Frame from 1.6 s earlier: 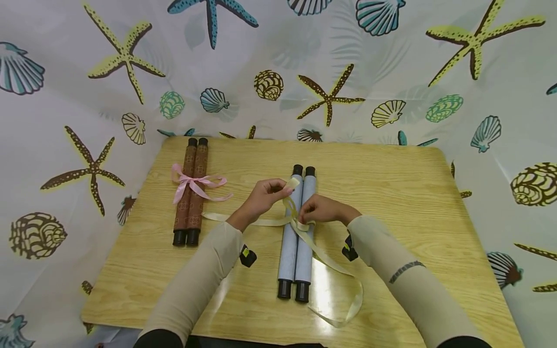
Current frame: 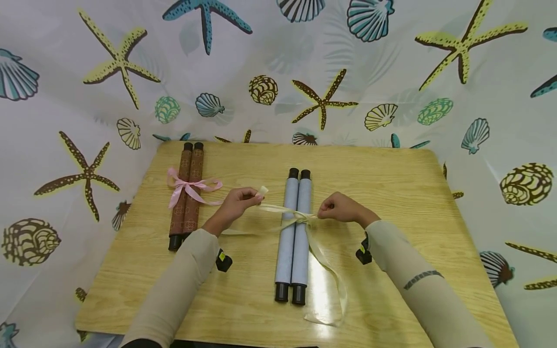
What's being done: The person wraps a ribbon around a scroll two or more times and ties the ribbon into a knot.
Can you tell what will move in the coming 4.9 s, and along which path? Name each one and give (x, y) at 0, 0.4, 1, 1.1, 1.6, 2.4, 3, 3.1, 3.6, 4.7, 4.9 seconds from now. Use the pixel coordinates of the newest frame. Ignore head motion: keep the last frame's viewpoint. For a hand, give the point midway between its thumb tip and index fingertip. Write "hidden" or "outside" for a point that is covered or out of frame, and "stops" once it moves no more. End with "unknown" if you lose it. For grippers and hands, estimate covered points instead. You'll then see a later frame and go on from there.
light blue scroll with black ends: (294, 235) (294, 235) (294, 235) (294, 235) (294, 235) (294, 235) (294, 235) (294, 235) (294, 235) (248, 208) (232, 202)
cream satin ribbon: (299, 218) (296, 218) (295, 218) (295, 219) (297, 222) (298, 221) (297, 221) (297, 220) (300, 221) (259, 197) (243, 190)
left hand: (265, 196) (256, 196) (250, 199) (248, 199) (246, 199) (262, 175) (263, 179) (267, 184) (302, 213) (253, 186) (237, 181)
right hand: (324, 213) (335, 210) (352, 215) (353, 217) (361, 221) (360, 219) (356, 215) (356, 215) (361, 218) (357, 217) (361, 219)

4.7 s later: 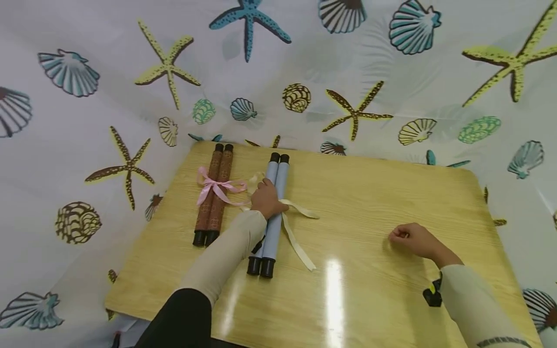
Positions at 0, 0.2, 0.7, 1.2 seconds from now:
light blue scroll with black ends: (271, 213) (255, 204) (246, 201) hidden
cream satin ribbon: (282, 203) (267, 194) (258, 192) hidden
left hand: (277, 191) (262, 185) (253, 182) unknown
right hand: (383, 235) (388, 237) (398, 242) unknown

